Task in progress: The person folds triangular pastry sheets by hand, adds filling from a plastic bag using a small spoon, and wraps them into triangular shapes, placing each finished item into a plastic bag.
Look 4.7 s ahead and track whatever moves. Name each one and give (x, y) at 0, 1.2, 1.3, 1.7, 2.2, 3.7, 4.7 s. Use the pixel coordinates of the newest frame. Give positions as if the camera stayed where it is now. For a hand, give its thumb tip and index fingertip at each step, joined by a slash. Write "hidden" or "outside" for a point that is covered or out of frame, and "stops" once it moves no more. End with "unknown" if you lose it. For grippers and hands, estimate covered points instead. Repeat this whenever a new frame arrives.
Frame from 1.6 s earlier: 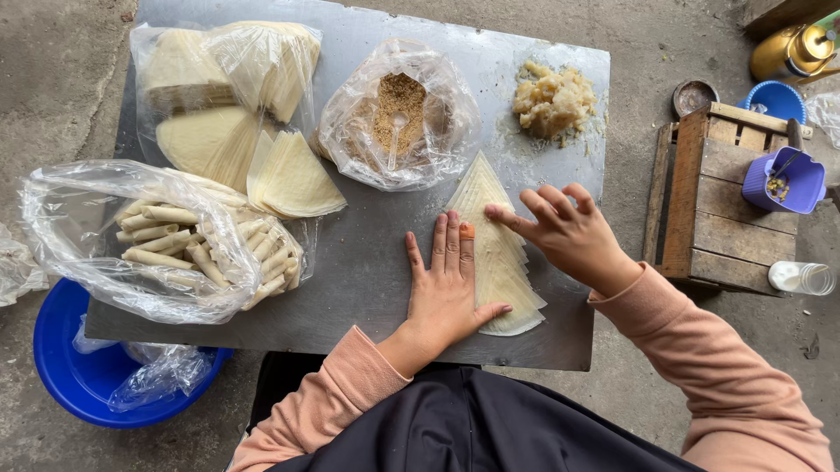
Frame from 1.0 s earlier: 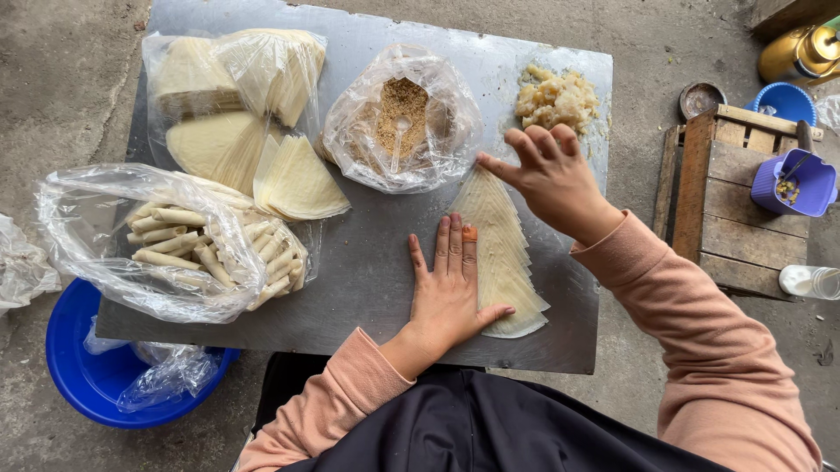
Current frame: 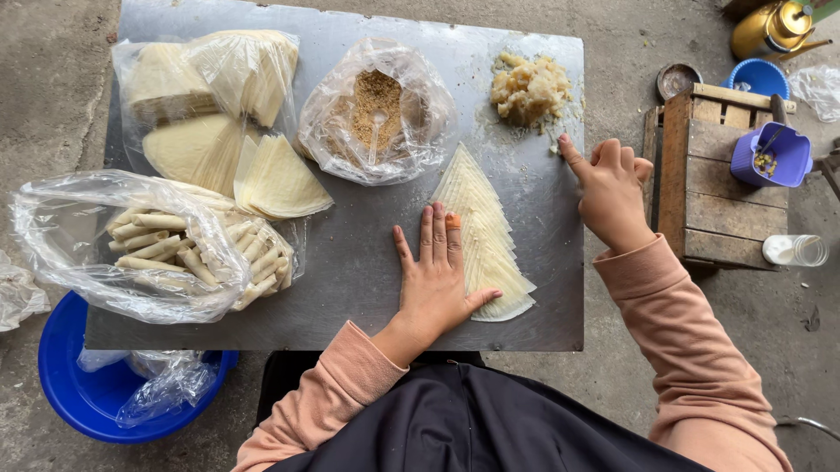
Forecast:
triangular pastry sheet: (500, 294) (500, 294) (498, 298) (495, 303) (500, 301) (400, 278) (400, 278)
small clear plastic spoon: (375, 139) (375, 139) (375, 139) (375, 139) (375, 139) (375, 139) (392, 113)
left hand: (500, 294)/(447, 215) (465, 315)/(481, 275) (468, 318)/(482, 278) (470, 321)/(489, 285) (470, 320)/(488, 285) (371, 290)/(354, 243) (373, 290)/(354, 244)
right hand: (592, 174)/(560, 143) (489, 333)/(497, 300) (493, 328)/(492, 303) (498, 341)/(498, 305) (526, 309)/(531, 287) (383, 174)/(363, 143) (388, 111)/(383, 83)

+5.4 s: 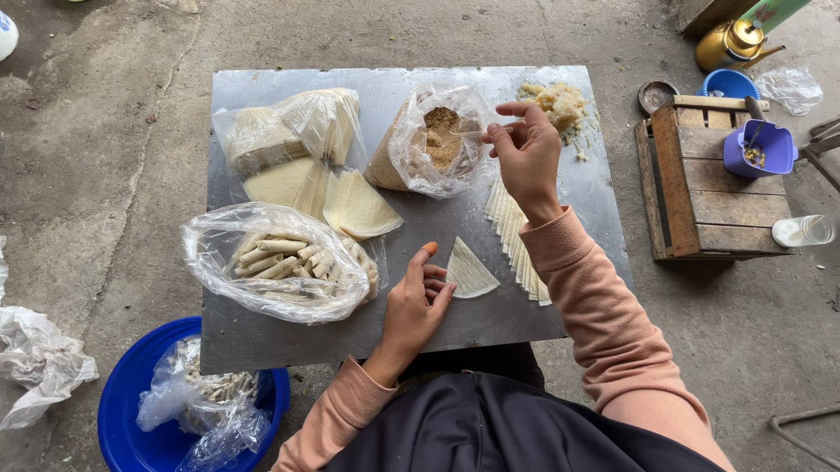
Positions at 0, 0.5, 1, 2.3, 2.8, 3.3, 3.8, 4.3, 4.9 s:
triangular pastry sheet: (469, 273) (469, 273) (469, 273) (469, 273) (469, 272) (461, 268) (459, 264) (458, 257) (457, 253)
small clear plastic spoon: (475, 132) (509, 201) (489, 274) (444, 167) (444, 167) (444, 167) (444, 167) hidden hidden
left hand: (454, 284)/(434, 245) (451, 286)/(431, 245) (450, 285)/(430, 246) (460, 283)/(438, 243) (458, 281)/(441, 239) (459, 280)/(442, 238) (458, 289)/(464, 263) (461, 278)/(457, 252) (458, 275)/(458, 247)
right hand: (493, 125)/(499, 111) (554, 196)/(560, 180) (521, 274)/(524, 252) (500, 159)/(525, 136) (495, 291)/(498, 280) (476, 287)/(471, 277) (472, 300)/(463, 282) (473, 270)/(470, 269) (472, 268)/(469, 265)

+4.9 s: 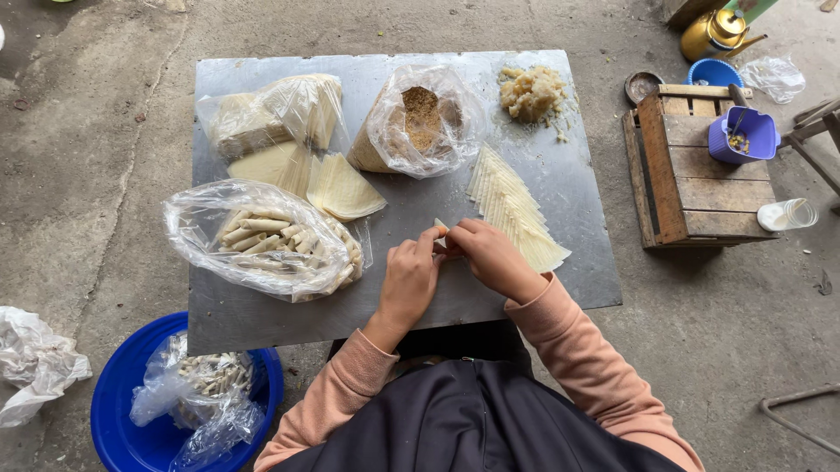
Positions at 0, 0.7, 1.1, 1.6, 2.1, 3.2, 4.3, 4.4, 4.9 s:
triangular pastry sheet: (442, 237) (442, 239) (442, 239) (440, 234) (438, 229) (438, 228) (278, 245) stops
left hand: (442, 258)/(441, 229) (443, 251)/(425, 221) (439, 249)/(441, 229) (438, 242)/(434, 221) (438, 233)/(430, 215) (433, 267)/(443, 244) (419, 284)/(412, 275) (476, 285)/(488, 264) (515, 273)/(534, 246)
right hand: (457, 250)/(454, 247) (446, 254)/(454, 246) (457, 257)/(453, 252) (451, 243)/(454, 237) (448, 234)/(452, 228) (437, 207)/(442, 202) (500, 267)/(504, 253) (529, 284)/(532, 266) (547, 282)/(548, 264)

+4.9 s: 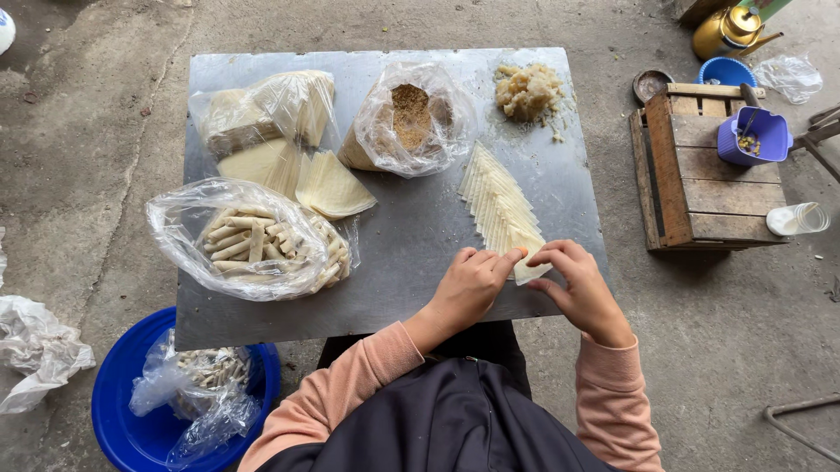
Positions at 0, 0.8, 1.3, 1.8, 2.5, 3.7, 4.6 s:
triangular pastry sheet: (530, 266) (511, 214) (432, 220) (444, 192) (431, 243) stops
small clear plastic spoon: hidden hidden hidden hidden (418, 141) (439, 117) (450, 245)
left hand: (501, 274)/(520, 247) (452, 243)/(448, 218) (415, 238)/(401, 222) (402, 240)/(390, 217) (420, 254)/(392, 217) (414, 253)/(394, 219) (409, 256)/(387, 223)
right hand: (533, 284)/(535, 266) (493, 204)/(493, 198) (437, 228)/(437, 219) (443, 206)/(439, 201) (439, 164)/(453, 139) (480, 111)/(466, 110) (483, 241)/(475, 235)

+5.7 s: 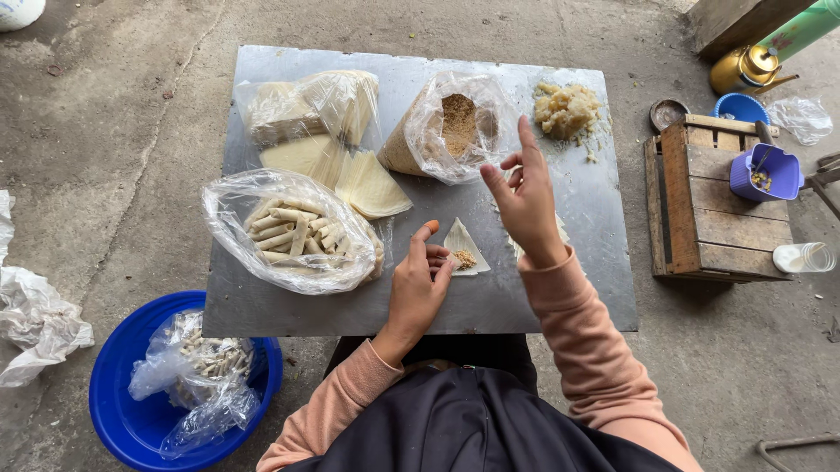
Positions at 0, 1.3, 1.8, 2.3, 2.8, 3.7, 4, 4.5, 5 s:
triangular pastry sheet: (462, 253) (458, 241) (455, 238) (454, 239) (453, 230) (453, 232) (452, 229) stops
left hand: (452, 260)/(434, 223) (451, 261)/(446, 225) (450, 263)/(456, 240) (450, 260)/(449, 235) (450, 243)/(445, 209) (450, 247)/(452, 222) (451, 238)/(447, 218) (450, 237)/(455, 217) (452, 232)/(450, 208)
right hand: (489, 164)/(515, 122) (468, 262)/(463, 252) (460, 276)/(458, 260) (459, 269)/(456, 261) (459, 246)/(468, 233) (460, 246)/(464, 240) (460, 239)/(465, 236) (463, 242)/(464, 237) (461, 231)/(464, 223)

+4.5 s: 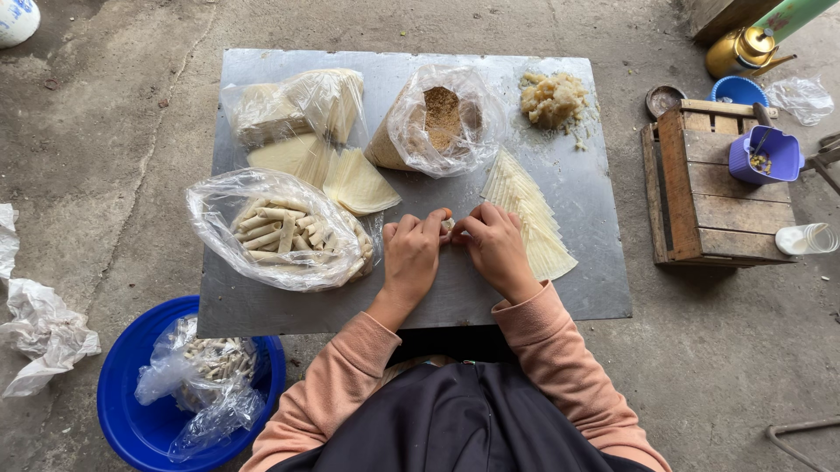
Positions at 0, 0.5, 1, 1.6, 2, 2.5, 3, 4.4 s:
triangular pastry sheet: (448, 226) (443, 221) (443, 195) (462, 219) hidden hidden hidden hidden
triangular pastry sheet: (549, 257) (549, 257) (549, 257) (549, 257) (536, 252) (554, 224) (454, 227) (453, 238)
left hand: (444, 234)/(448, 213) (445, 229)/(443, 205) (437, 200)/(427, 180) (464, 221)/(459, 191) (302, 226)/(261, 186) (333, 256)/(306, 214) (429, 272)/(431, 246) (437, 254)/(429, 222)
right hand: (457, 238)/(457, 233) (454, 228)/(457, 220) (445, 190)/(459, 186) (517, 279)/(532, 261) (539, 260)/(540, 259) (575, 203)/(574, 198) (451, 258)/(442, 246) (459, 122)/(451, 111)

